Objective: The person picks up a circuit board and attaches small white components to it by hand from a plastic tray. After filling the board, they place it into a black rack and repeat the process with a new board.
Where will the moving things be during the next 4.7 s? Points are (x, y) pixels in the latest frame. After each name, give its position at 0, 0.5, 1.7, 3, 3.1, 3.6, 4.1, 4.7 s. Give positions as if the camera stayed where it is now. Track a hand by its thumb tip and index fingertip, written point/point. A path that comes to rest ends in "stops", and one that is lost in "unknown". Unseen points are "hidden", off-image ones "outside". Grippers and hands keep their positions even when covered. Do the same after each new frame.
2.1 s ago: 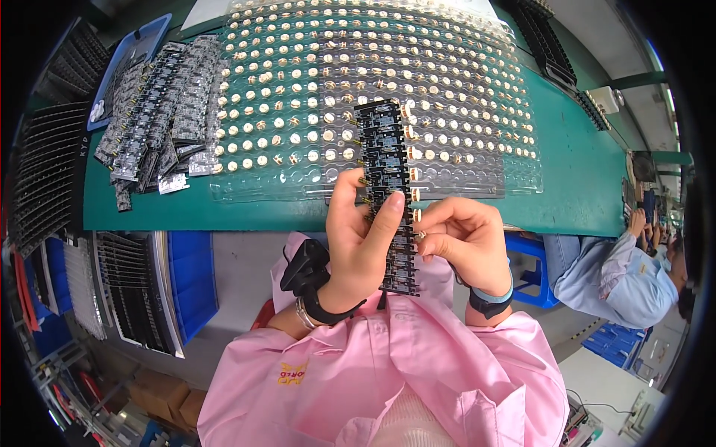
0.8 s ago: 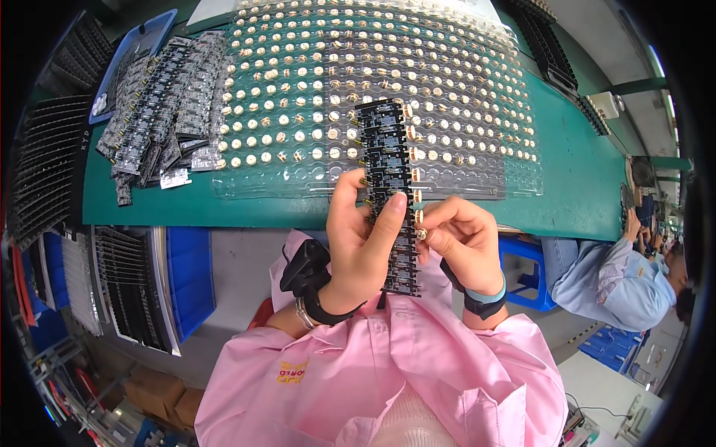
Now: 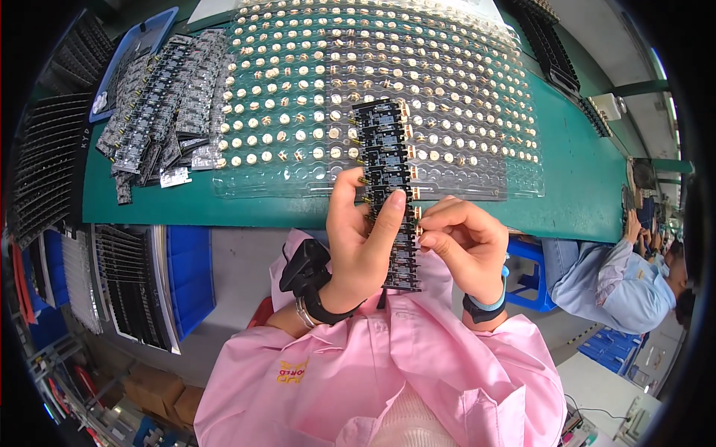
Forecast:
black circuit board strip: (392, 192) (377, 201) (380, 198) (382, 195) (383, 194) (381, 191) (376, 188) (375, 189)
small white round component: (420, 231) (398, 235) (404, 232) (408, 228) (411, 230) (411, 226) (409, 221) (404, 222)
small white round component: hidden hidden (469, 164) (440, 240) (434, 242) (416, 245) (412, 240) (407, 240)
left hand: (397, 195)/(378, 173) (377, 195)/(380, 182) (382, 191)/(379, 177) (382, 188)/(375, 170) (383, 187)/(374, 168) (385, 189)/(369, 168) (383, 187)/(365, 168) (375, 181)/(368, 168)
right hand: (424, 237)/(427, 224) (497, 169)/(502, 162) (479, 165)/(487, 161) (447, 232)/(441, 226) (442, 236)/(436, 231) (423, 246)/(420, 234) (412, 248)/(418, 235) (413, 241)/(418, 233)

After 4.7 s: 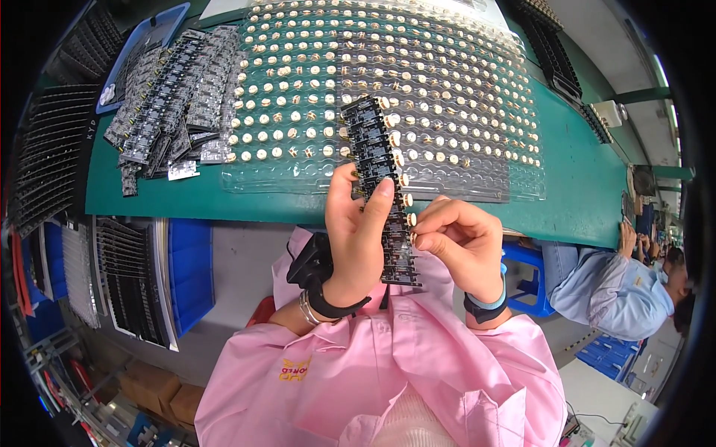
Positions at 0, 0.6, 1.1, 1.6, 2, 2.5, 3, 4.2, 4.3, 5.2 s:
black circuit board strip: (384, 188) (382, 188) (389, 182) (384, 175) (384, 174) (382, 173) (379, 173) (372, 173) (371, 172) (363, 173)
small white round component: (412, 220) (410, 221) (416, 212) (415, 204) (415, 201) (414, 201) (409, 200) (403, 198) (402, 197) (396, 195)
small white round component: (414, 238) (412, 239) (419, 232) (419, 223) (418, 221) (418, 221) (413, 219) (408, 217) (408, 216) (403, 215)
small white round component: (453, 159) (458, 160) (466, 200) (432, 235) (427, 240) (422, 238) (418, 236) (414, 235) stops
small white round component: hidden hidden (457, 160) (457, 160) (457, 160) (457, 160) (457, 160) (434, 224) (430, 230) (420, 249)
left hand: (385, 180)/(377, 167) (380, 183)/(375, 169) (386, 172)/(384, 161) (385, 167)/(374, 154) (385, 167)/(372, 154) (387, 169)/(372, 155) (382, 168)/(367, 152) (373, 168)/(362, 154) (373, 167)/(362, 153) (364, 167)/(352, 154)
right hand: (420, 239)/(425, 231) (475, 161)/(484, 162) (476, 202)/(476, 193) (442, 244)/(444, 226) (435, 247)/(435, 232) (429, 245)/(431, 236) (423, 242)/(427, 232) (445, 217)/(438, 210) (438, 226)/(430, 221) (426, 244)/(422, 243)

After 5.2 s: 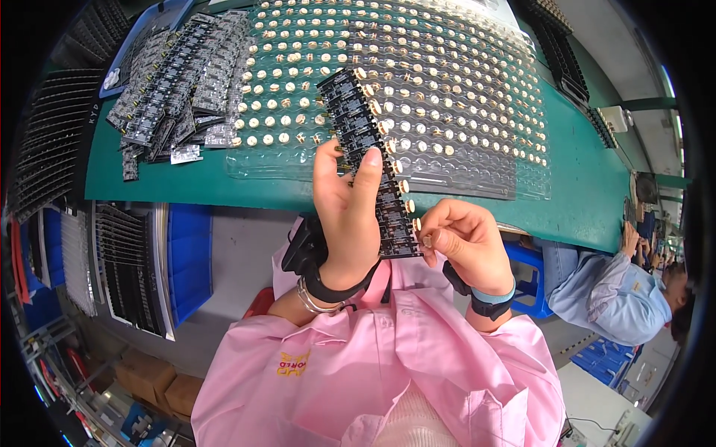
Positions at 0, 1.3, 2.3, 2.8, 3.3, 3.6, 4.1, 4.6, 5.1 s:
black circuit board strip: (371, 161) (339, 163) (495, 170) (618, 164) (608, 139) (603, 132) (599, 128) stops
small white round component: (417, 225) (430, 211) hidden hidden hidden hidden hidden hidden hidden
left hand: (373, 155)/(361, 142) (339, 162)/(323, 142) (406, 191)/(402, 173) (313, 184)/(311, 174) (303, 186)/(298, 185) (304, 185)/(301, 183) (308, 186)/(303, 184) (319, 182)/(312, 182) (193, 172)/(174, 166)
right hand: (434, 236)/(429, 235) (414, 239)/(420, 222) (540, 204)/(540, 197) (616, 204)/(616, 200) (615, 168)/(614, 166) (612, 158)/(612, 159) (607, 151)/(609, 153) (617, 146)/(618, 146) (487, 157)/(475, 144)

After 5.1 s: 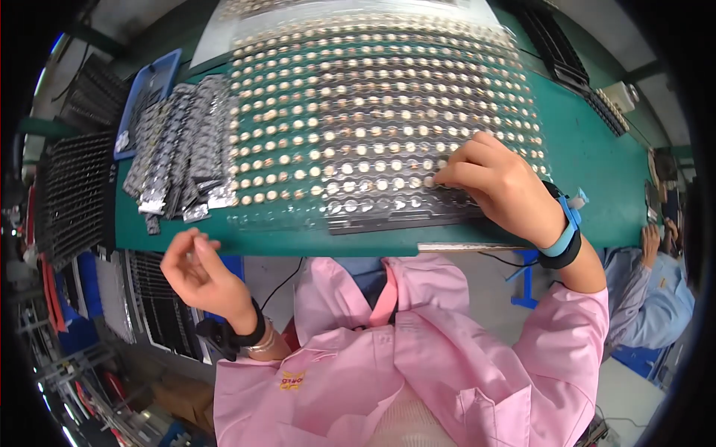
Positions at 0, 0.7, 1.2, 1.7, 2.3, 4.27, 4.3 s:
black circuit board strip: (170, 143) (158, 159) (157, 152) (244, 217) (401, 266) (395, 272) (394, 272)
small white round component: (430, 181) (430, 181) (434, 162) (441, 195) (449, 242) (446, 227) (445, 227)
left hand: (202, 239)/(186, 235) (165, 184)/(137, 181) (161, 176)/(141, 174) (281, 280)/(270, 220) (397, 315)/(395, 258) (409, 285)/(392, 249) (407, 285)/(391, 248)
right hand: (471, 188)/(454, 180) (457, 185)/(442, 181) (454, 184)/(443, 179) (482, 240)/(474, 224) (449, 255)/(440, 235) (436, 245)/(446, 230) (435, 244)/(444, 230)

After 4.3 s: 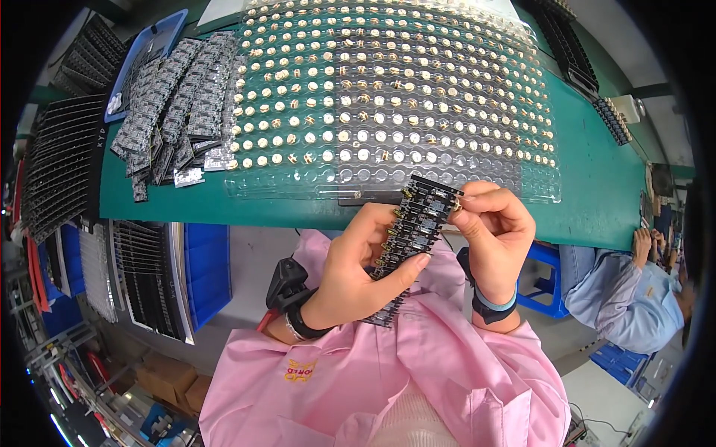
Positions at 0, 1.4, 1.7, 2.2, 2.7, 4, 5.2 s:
black circuit board strip: (409, 246) (365, 239) (367, 239) (366, 243) (392, 241) (403, 244) (382, 242)
small white round component: (458, 206) (396, 163) (401, 163) (399, 166) (431, 168) (444, 181) (415, 162)
small white round component: hidden (439, 159) (437, 160) (436, 159) (449, 204) (439, 200) (414, 185)
left hand: (423, 261)/(409, 219) (379, 234)/(361, 204) (383, 233)/(365, 203) (383, 236)/(365, 206) (407, 239)/(387, 206) (420, 245)/(399, 212) (399, 236)/(381, 204)
right hand: (455, 218)/(466, 203) (471, 162)/(454, 153) (465, 163)/(444, 150) (466, 165)/(449, 156) (449, 211)/(456, 198) (441, 215)/(446, 199) (436, 203)/(435, 192)

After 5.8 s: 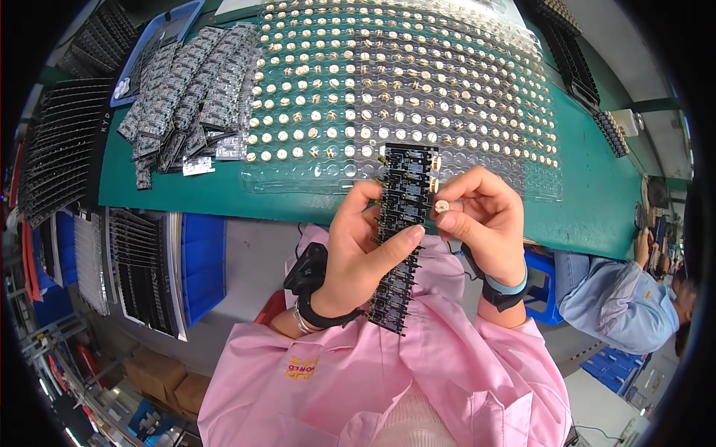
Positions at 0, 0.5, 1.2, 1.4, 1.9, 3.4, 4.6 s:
black circuit board strip: (402, 237) (403, 237) (408, 236) (408, 239) (378, 231) (388, 230) (385, 228)
small white round component: (436, 163) (441, 166) (447, 174) (448, 175) (407, 151) (415, 150) (414, 150)
small white round component: (434, 184) (439, 187) (443, 193) (444, 195) (407, 174) (416, 172) (414, 172)
small white round component: (441, 207) (443, 211) (439, 213) (440, 216) (406, 196) (416, 194) (413, 193)
left hand: (417, 229)/(398, 198) (421, 232)/(401, 199) (424, 236)/(405, 201) (422, 236)/(402, 201) (395, 222)/(372, 195) (405, 219)/(383, 191) (390, 207)/(377, 188)
right hand: (443, 219)/(445, 195) (441, 220)/(450, 203) (437, 220)/(446, 207) (443, 215)/(450, 206) (447, 158)/(432, 149) (425, 225)/(423, 199) (428, 208)/(430, 198)

